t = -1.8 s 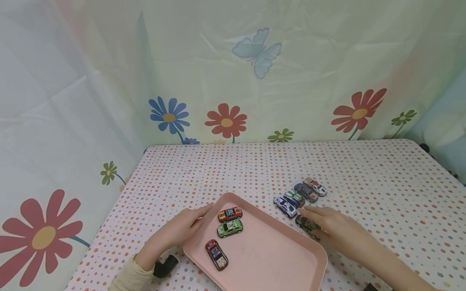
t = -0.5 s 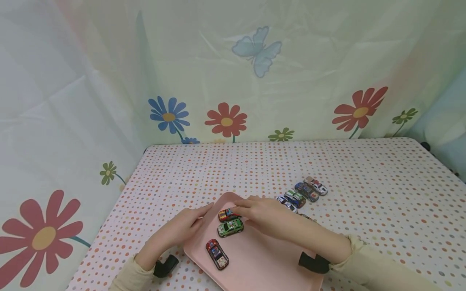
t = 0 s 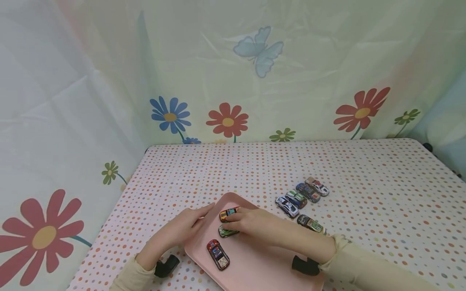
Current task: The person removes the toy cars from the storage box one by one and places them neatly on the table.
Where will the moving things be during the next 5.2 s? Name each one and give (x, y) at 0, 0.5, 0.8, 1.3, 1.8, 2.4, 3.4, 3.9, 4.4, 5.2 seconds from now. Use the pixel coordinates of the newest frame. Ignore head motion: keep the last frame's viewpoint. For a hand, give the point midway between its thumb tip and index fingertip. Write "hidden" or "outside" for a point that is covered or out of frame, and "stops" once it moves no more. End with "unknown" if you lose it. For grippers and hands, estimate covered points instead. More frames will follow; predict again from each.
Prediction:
light green toy car: (228, 230) (227, 231) (226, 231) (224, 232) (222, 232) (228, 231) (259, 203) (284, 196) (308, 198) (322, 210)
right hand: (240, 232) (240, 234) (238, 236) (237, 234) (233, 235) (237, 230) (268, 204) (292, 197) (315, 199) (330, 211)

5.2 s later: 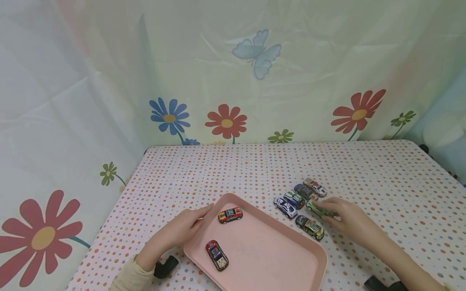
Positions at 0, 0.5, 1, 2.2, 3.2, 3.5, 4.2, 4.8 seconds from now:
right hand: (328, 211) (326, 215) (326, 218) (294, 194) (239, 213) (238, 215) (235, 220) (236, 215)

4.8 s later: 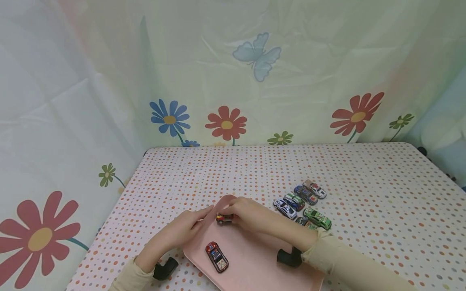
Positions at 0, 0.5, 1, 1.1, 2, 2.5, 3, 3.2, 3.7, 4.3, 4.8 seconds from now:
red and yellow toy car: (226, 218) (239, 212) (252, 204) (257, 201) (302, 194) (326, 200) (332, 208) (332, 210) stops
right hand: (236, 217) (247, 210) (260, 204) (264, 202) (309, 196) (331, 201) (340, 209) (339, 211) (337, 212) (338, 201) (304, 183)

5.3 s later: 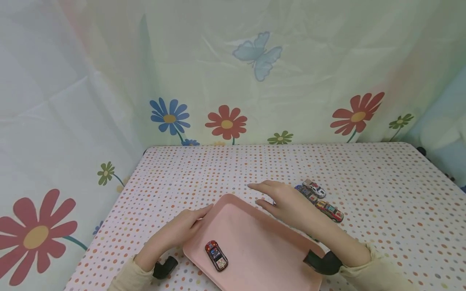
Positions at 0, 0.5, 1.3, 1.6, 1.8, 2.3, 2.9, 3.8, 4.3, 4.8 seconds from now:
red and black toy car: (216, 255) (216, 255) (216, 257) (214, 256) (212, 255) (213, 253) (217, 249) (257, 206) (294, 193) (325, 193)
right hand: (262, 194) (234, 221) (223, 254) (220, 259) (220, 258) (222, 256) (227, 251) (264, 206) (300, 193) (331, 193)

